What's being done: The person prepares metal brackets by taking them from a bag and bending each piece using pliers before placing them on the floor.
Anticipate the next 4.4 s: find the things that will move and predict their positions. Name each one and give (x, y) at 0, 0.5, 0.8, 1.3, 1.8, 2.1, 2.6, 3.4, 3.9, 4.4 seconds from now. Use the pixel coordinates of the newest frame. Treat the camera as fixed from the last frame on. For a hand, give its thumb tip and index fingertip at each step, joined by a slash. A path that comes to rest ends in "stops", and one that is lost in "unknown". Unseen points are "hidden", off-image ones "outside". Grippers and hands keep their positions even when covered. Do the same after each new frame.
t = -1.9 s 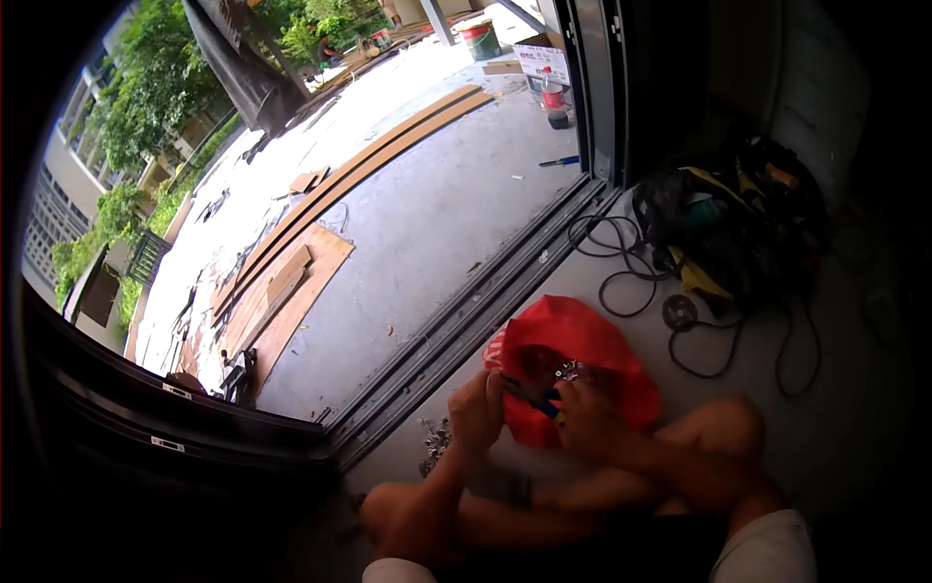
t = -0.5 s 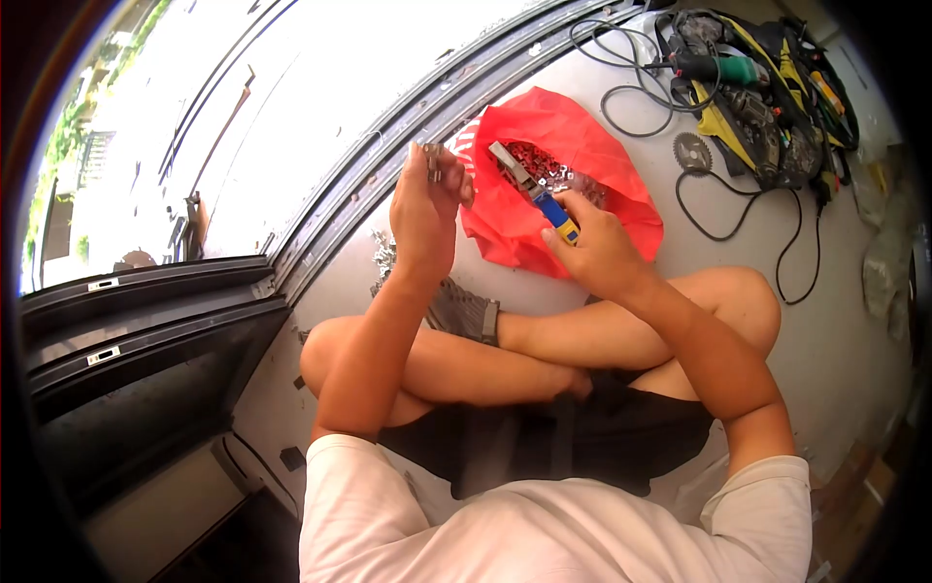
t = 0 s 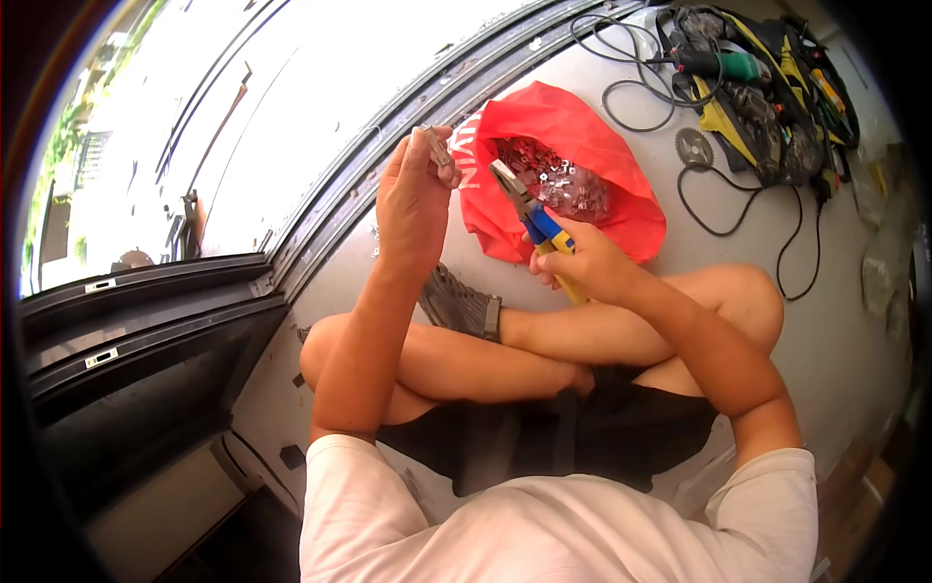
blue and yellow pliers: (534, 214) (534, 210) (550, 201) (557, 206) (558, 216) (560, 214) (564, 229) (546, 235) (542, 213) (539, 217)
small metal bracket: (441, 153) (463, 152) (486, 180) (485, 183) (487, 194) (491, 197) (499, 216) (478, 215) (486, 186) (475, 190)
left hand: (408, 134)/(446, 134) (452, 156)/(456, 163) (472, 183)/(479, 167) (473, 195)/(481, 169) (476, 211)/(484, 184) (479, 211)/(491, 186) (492, 226)/(499, 205) (472, 230)/(486, 197) (481, 177)/(491, 167) (479, 184)/(476, 198)
right hand: (539, 258)/(537, 253) (543, 254)/(544, 247) (565, 245)/(555, 219) (586, 237)/(565, 189) (593, 246)/(563, 199) (596, 243)/(564, 198) (604, 249)/(564, 212) (569, 268)/(560, 244) (568, 238)/(564, 208) (568, 236)/(562, 206)

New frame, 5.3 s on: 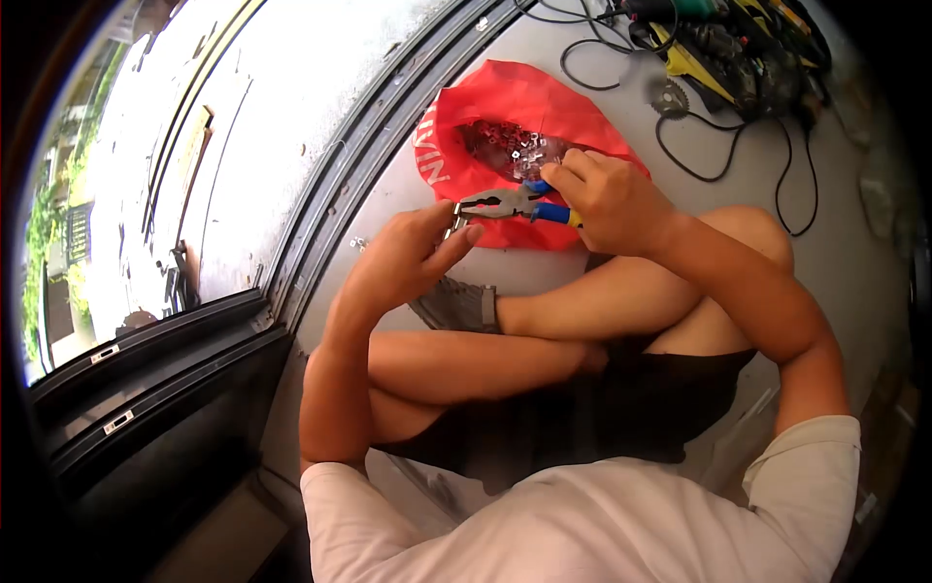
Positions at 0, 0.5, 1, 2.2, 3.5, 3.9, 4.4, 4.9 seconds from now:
blue and yellow pliers: (532, 201) (527, 231) (535, 242) (520, 189) (581, 102) (544, 116) (521, 144) (510, 165)
small metal bracket: (456, 224) (452, 266) (444, 276) hidden hidden hidden hidden hidden
small metal bracket: hidden hidden hidden hidden hidden (449, 154) (411, 153) (423, 152)
left hand: (475, 232)/(442, 237) (469, 277)/(442, 276) (446, 297)/(452, 296) (355, 265)/(347, 241) (506, 152)/(498, 143) (448, 160)/(447, 150) (411, 166)/(392, 145) (427, 169)/(411, 148)
right hand: (581, 201)/(552, 172) (563, 222)/(538, 197) (556, 242)/(533, 221) (544, 213)/(539, 186) (574, 143)/(570, 134) (549, 184)/(524, 155) (530, 196)/(530, 186) (537, 199)/(522, 148)

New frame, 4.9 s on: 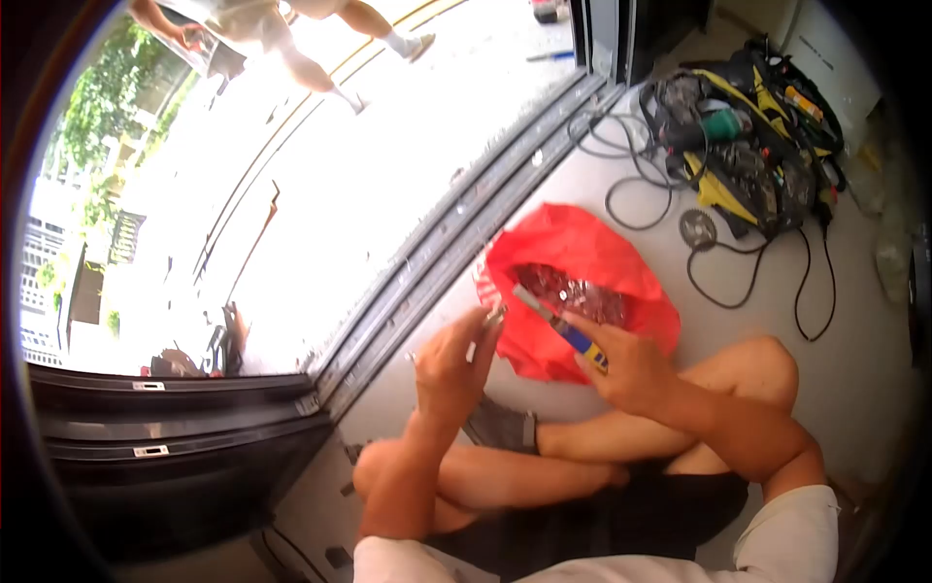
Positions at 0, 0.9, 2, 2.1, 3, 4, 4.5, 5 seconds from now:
blue and yellow pliers: (561, 325) (557, 321) (546, 344) (543, 347) (555, 326) (540, 388) (560, 313) (552, 318)
small metal bracket: (494, 313) (491, 312) (486, 329) (484, 331) (467, 329) (489, 309) (480, 315) (482, 322)
left hand: (495, 327)/(485, 310) (484, 322)/(473, 314) (486, 332)/(478, 329) (484, 333)/(476, 329) (432, 328)/(462, 318) (475, 317)/(497, 299) (462, 313)/(479, 317) (468, 315)/(474, 328)
right hand: (580, 355)/(572, 310) (587, 353)/(575, 299) (574, 372)/(571, 333) (570, 377)/(568, 337) (560, 381)/(555, 356) (562, 421)/(559, 419) (577, 347)/(573, 309) (590, 341)/(567, 296)

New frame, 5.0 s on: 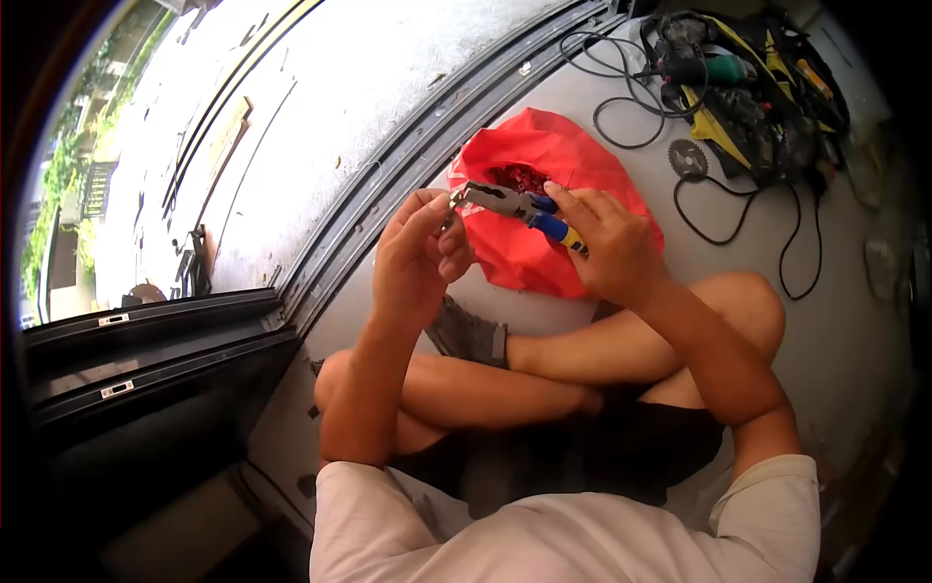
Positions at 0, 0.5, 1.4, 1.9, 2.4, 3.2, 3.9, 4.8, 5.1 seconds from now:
blue and yellow pliers: (532, 210) (534, 214) (526, 232) (526, 229) (525, 226) (527, 225) (534, 227) (531, 218) (527, 221)
left hand: (439, 194)/(445, 209) (455, 208)/(451, 213) (460, 207)/(450, 220) (456, 195)/(446, 218) (430, 198)/(439, 218) (456, 214)/(452, 224) (452, 198)/(451, 215) stops
right hand: (572, 240)/(550, 185) (586, 234)/(566, 187) (554, 258)/(565, 223) (560, 251)/(557, 218) (567, 245)/(566, 207) (568, 250)/(571, 214) (558, 242)/(552, 216) (561, 257)/(554, 207) (564, 251)/(548, 206)

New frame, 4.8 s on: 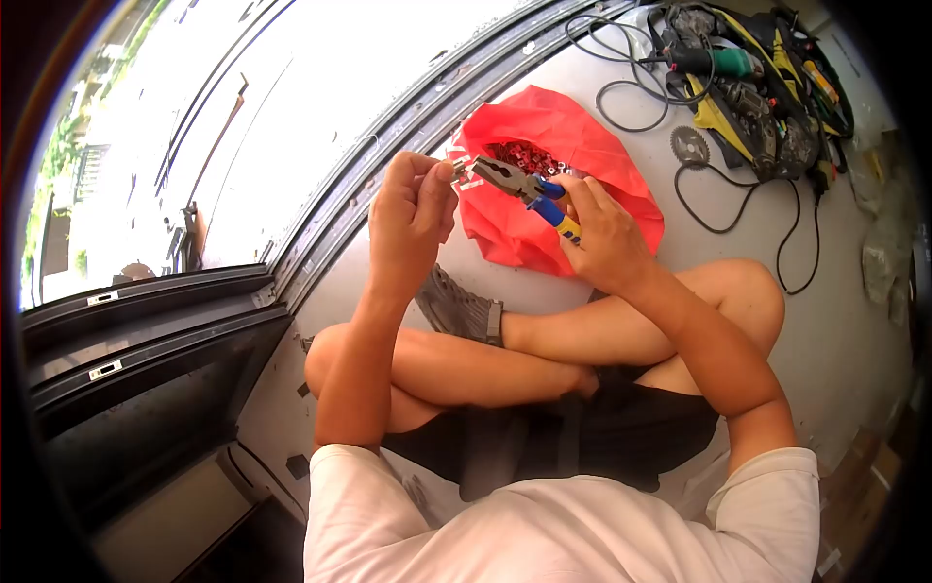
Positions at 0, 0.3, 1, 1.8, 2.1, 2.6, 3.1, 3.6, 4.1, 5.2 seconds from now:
blue and yellow pliers: (533, 192) (529, 194) (531, 217) (524, 221) (530, 208) (522, 214) (520, 261) (535, 201) (615, 160) (561, 155)
small metal bracket: (462, 171) (464, 178) (443, 183) (418, 168) (411, 155) (407, 159) hidden hidden hidden hidden
left hand: (445, 163)/(444, 182) (451, 165)/(448, 184) (433, 167)/(440, 184) (405, 156)/(412, 165) (385, 151)/(399, 156) (383, 153)/(394, 156) (376, 246)/(382, 244) (466, 163)/(465, 155) (531, 170)/(527, 158) (442, 161)/(458, 155)
right hand: (562, 234)/(557, 182) (566, 227)/(551, 180) (558, 238)/(553, 199) (555, 245)/(561, 221) (552, 239)/(555, 208) (548, 243)/(552, 216) (559, 274)/(555, 255) (532, 252)/(535, 247) (590, 188)/(590, 189) (566, 209)/(568, 192)

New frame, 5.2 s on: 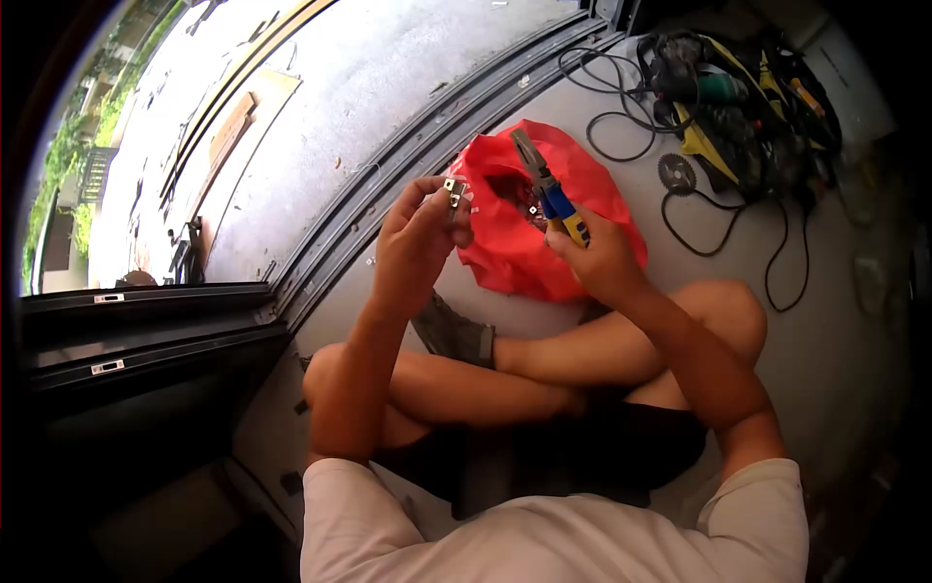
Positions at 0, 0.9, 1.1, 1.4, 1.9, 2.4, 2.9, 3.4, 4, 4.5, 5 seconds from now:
blue and yellow pliers: (548, 185) (523, 230) (523, 234) (521, 239) (524, 243) (521, 230) (518, 231) (519, 226) stops
small metal bracket: (453, 191) (455, 204) (462, 210) stops
left hand: (438, 190)/(453, 185) (457, 211)/(452, 191) (456, 216)/(454, 204) (455, 221)/(456, 209) (458, 228)/(462, 210) (448, 199)/(465, 237) (439, 196)/(440, 244) (435, 200)/(453, 255) (439, 209)/(451, 252) (437, 202)/(446, 242) (440, 196)/(442, 246)
right hand: (552, 235)/(554, 220) (545, 265)/(536, 227) (552, 268)/(539, 224) (556, 270)/(537, 223) (556, 275)/(551, 244) (562, 252)/(554, 216) (557, 250)/(545, 217) (557, 243)/(546, 195) (565, 238)/(550, 203) (567, 238)/(551, 204) (562, 247)/(549, 210)

